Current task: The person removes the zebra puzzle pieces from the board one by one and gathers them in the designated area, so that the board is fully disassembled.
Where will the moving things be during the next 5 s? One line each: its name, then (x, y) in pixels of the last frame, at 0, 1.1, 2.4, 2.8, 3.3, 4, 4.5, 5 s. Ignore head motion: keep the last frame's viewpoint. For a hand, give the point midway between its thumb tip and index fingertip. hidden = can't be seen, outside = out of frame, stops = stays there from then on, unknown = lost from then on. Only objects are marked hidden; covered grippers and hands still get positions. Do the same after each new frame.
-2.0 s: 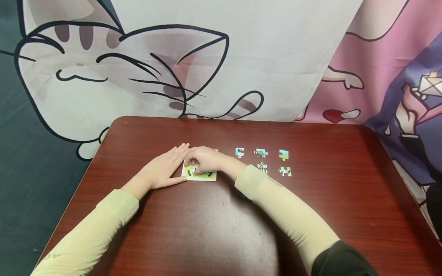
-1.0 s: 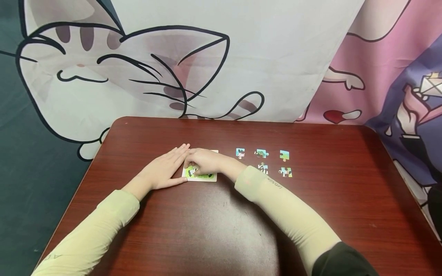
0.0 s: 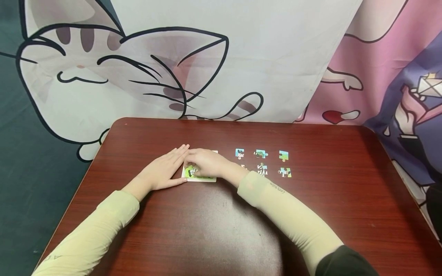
green zebra corner puzzle piece: (191, 172) (194, 169) (236, 182) (240, 185) stops
right hand: (189, 171) (193, 164) (233, 178) (237, 182) stops

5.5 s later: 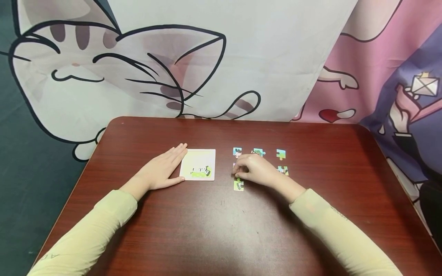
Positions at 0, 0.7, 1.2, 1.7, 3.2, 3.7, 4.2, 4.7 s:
right hand: (235, 175) (221, 169) (211, 170) (204, 170) (198, 172) stops

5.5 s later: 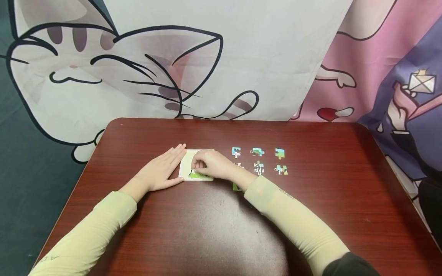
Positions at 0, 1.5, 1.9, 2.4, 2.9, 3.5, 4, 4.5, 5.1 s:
green zebra-legs edge puzzle piece: (197, 174) (237, 175) (252, 180) (262, 187) stops
right hand: (193, 170) (236, 172) (252, 176) (261, 185) (260, 184) (260, 182) (254, 179) (243, 176) (225, 173)

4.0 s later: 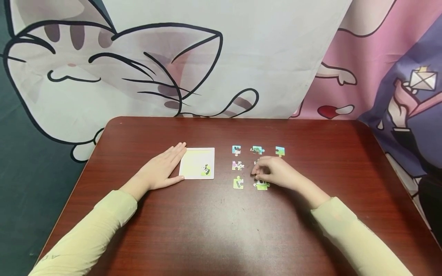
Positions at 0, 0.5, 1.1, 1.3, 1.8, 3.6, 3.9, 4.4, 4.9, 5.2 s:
green zebra corner puzzle piece: (206, 171) (206, 171) (206, 171) (206, 171) (206, 171) (207, 171) (206, 170) (207, 170) (221, 162) (239, 162)
right hand: (254, 177) (243, 175) (225, 172) (220, 171) (212, 170) (204, 166) (203, 166) (205, 167) (220, 159) (240, 157)

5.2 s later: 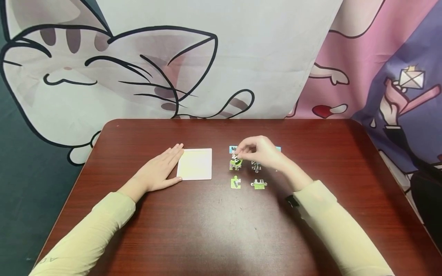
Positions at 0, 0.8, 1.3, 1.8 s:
green zebra corner puzzle piece: (236, 162) (272, 171) (282, 182) hidden
right hand: (237, 157) (273, 167) (283, 179) unknown

